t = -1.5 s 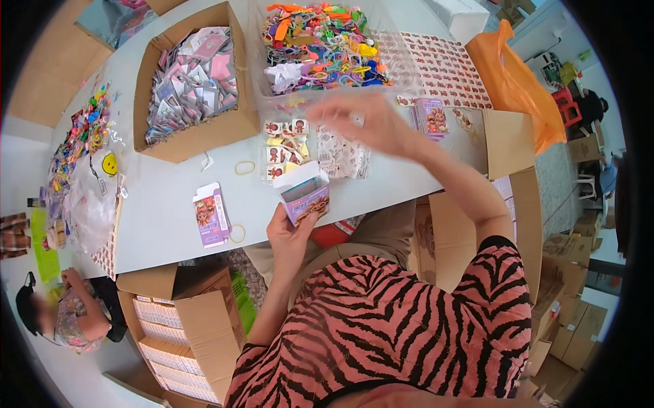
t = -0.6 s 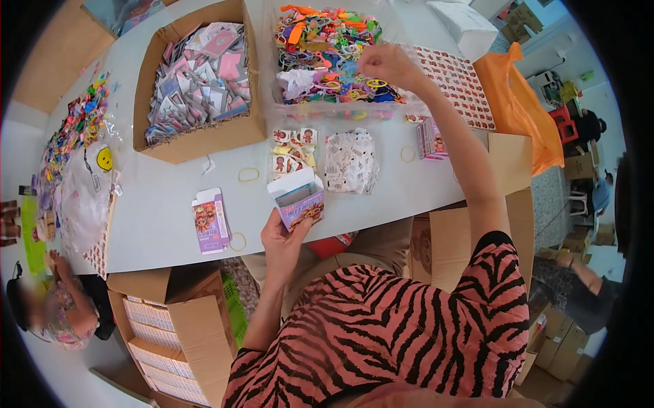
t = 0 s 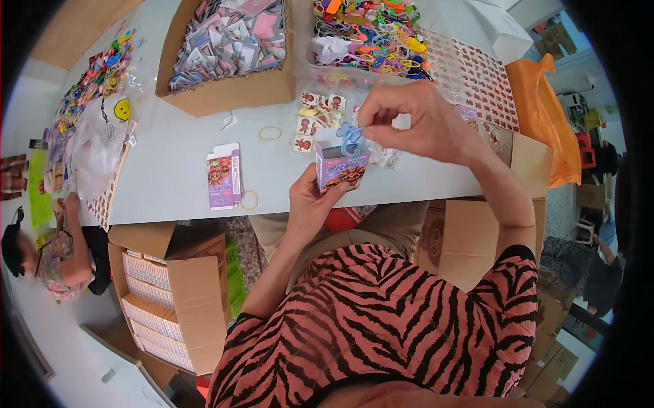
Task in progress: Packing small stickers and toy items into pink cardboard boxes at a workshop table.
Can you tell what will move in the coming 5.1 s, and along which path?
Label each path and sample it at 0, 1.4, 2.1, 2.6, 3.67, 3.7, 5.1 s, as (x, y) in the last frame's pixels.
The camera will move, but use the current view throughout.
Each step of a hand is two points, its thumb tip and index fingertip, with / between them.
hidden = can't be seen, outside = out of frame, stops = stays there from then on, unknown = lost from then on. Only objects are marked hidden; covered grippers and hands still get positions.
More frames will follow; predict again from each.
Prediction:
purple printed toy box: (341, 168) (329, 167) (344, 176) (350, 225) (354, 250) stops
blue plastic keychain: (349, 138) (326, 156) (338, 157) hidden hidden hidden hidden
left hand: (345, 184)/(341, 166) (336, 186)/(328, 160) (342, 191)/(309, 152) (337, 234)/(331, 206) (336, 251)/(336, 236) (336, 251)/(337, 236) (335, 246)/(339, 236)
right hand: (372, 134)/(371, 129) (377, 162)/(370, 129) (367, 178)/(361, 153) (370, 215)/(362, 202) (366, 244)/(354, 222) (366, 244)/(355, 222) (368, 242)/(358, 232)

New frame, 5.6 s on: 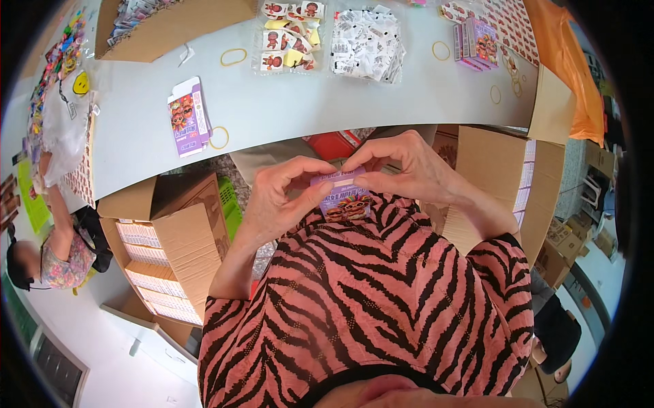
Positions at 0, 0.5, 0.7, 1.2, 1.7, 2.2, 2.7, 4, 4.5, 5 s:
purple printed toy box: (344, 198) (344, 202) (344, 201) (344, 190) (492, 61) (371, 124) (495, 48) (496, 38) stops
purple printed toy box: (188, 118) (188, 118) (188, 118) (188, 118) (188, 118) (188, 118) (188, 118) (185, 112) (272, 89) (299, 124)
left hand: (327, 185)/(329, 171) (330, 185)/(329, 176) (330, 185)/(327, 173) (326, 194)/(327, 172) (278, 141)/(272, 111) (342, 131)/(325, 81) (232, 124)/(228, 106) (201, 120)/(161, 110) (290, 109)/(224, 66) (324, 155)/(320, 98)
right hand: (360, 182)/(349, 171) (359, 183)/(350, 175) (363, 179)/(353, 170) (360, 187)/(346, 159) (493, 63)/(496, 38) (384, 128)/(381, 81) (504, 46)/(506, 27) (401, 73)/(389, 60) (314, 62)/(306, 59) (332, 83)/(312, 61)

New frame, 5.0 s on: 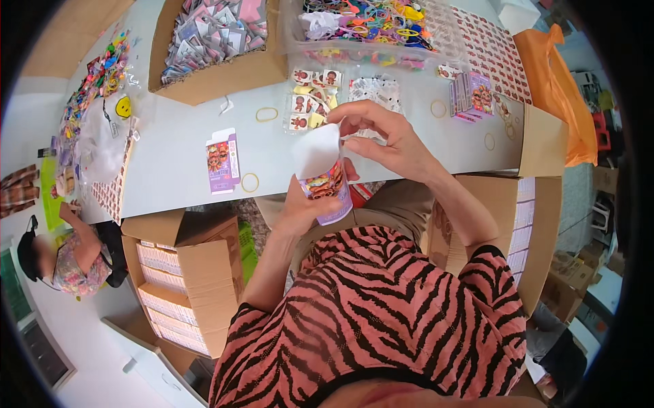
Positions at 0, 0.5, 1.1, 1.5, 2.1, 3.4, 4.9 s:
purple printed toy box: (322, 177) (317, 172) (325, 170) (332, 176) (311, 177) (319, 192) (323, 194)
left hand: (340, 202)/(339, 158) (339, 184)/(326, 154) (323, 183)/(292, 147) (319, 179)/(307, 157) (339, 191)/(336, 163) (344, 198)/(345, 174) (339, 197)/(336, 174)
right hand: (348, 146)/(334, 129) (341, 176)/(330, 153) (345, 163)/(341, 153) (344, 168)/(342, 157) (338, 168)/(334, 157) (336, 166)/(317, 158) (339, 176)/(328, 164)

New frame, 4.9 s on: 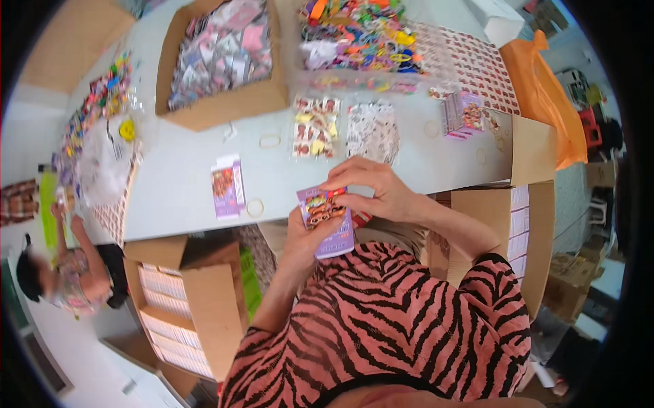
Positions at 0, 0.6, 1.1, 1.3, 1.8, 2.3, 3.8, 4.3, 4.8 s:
purple printed toy box: (326, 216) (357, 207) (314, 169) (274, 168) (265, 182) (268, 181) (271, 176) (270, 177) (320, 143)
pink and purple keychain: hidden hidden hidden hidden hidden hidden hidden (362, 15) (342, 51)
left hand: (339, 219)/(335, 197) (342, 215)/(347, 190) (322, 186)/(316, 168) (286, 174)/(277, 165) (274, 186)/(266, 178) (277, 186)/(267, 177) (281, 183)/(273, 174) (279, 185)/(272, 175) (326, 163)/(318, 147)
right hand: (339, 199)/(328, 188) (352, 183)/(340, 187) (344, 182)/(333, 163) (340, 125)/(329, 107) (339, 27)/(332, 21) (356, 67)/(357, 64) (364, 20)/(368, 23) (362, 11)/(363, 15) (364, 29)/(361, 37)

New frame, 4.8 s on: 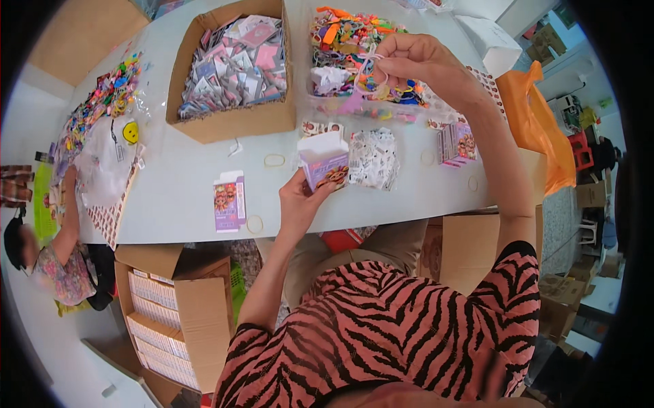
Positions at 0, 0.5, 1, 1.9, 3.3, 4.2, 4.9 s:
purple printed toy box: (326, 166) (341, 178) (339, 183) (308, 182) (300, 201) (283, 191) (285, 187)
pink and purple keychain: (360, 82) (353, 152) (337, 154) hidden (304, 197) (287, 188) (284, 176)
blue and pink card packet: hidden hidden hidden hidden hidden (257, 27) (281, 112)
left hand: (330, 185)/(323, 170) (344, 199)/(338, 179) (345, 201)/(337, 184) (318, 201)/(307, 177) (302, 215)/(294, 198) (286, 207)/(278, 192) (292, 205)/(280, 185)
right hand: (382, 64)/(378, 70) (372, 148)/(370, 150) (351, 161)/(347, 152) (371, 179)/(350, 154) (270, 60)/(261, 51) (265, 31)/(265, 27) (309, 84)/(303, 87)

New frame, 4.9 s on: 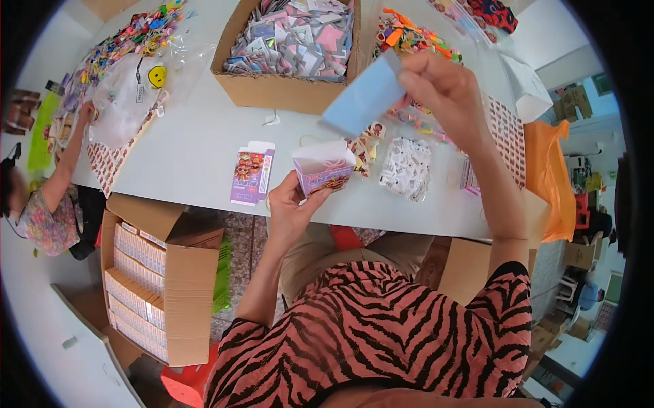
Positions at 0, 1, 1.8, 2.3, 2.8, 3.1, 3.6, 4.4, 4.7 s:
purple printed toy box: (324, 171) (328, 195) (348, 194) (340, 197) (339, 201) (347, 200) (364, 198) (346, 198) (346, 196)
blue and pink card packet: (364, 96) (372, 200) (361, 195) (345, 187) (339, 191) (347, 190) hidden hidden hidden
small white label: hidden hidden hidden hidden hidden (403, 156) (379, 186) (343, 189) (342, 187)
left hand: (326, 191)/(318, 168) (337, 209)/(331, 180) (349, 211)/(346, 188) (339, 216)/(336, 196) (338, 219)/(333, 203) (344, 217)/(340, 200) (363, 212)/(362, 198) (342, 215)/(340, 200) (342, 215)/(338, 198)
right hand: (403, 80)/(391, 80) (407, 207)/(403, 193) (389, 207)/(376, 193) (407, 170)/(404, 158) (384, 168)/(384, 160) (397, 161)/(399, 159) (389, 191)/(387, 185) (377, 130)/(378, 126) (357, 127)/(361, 122)

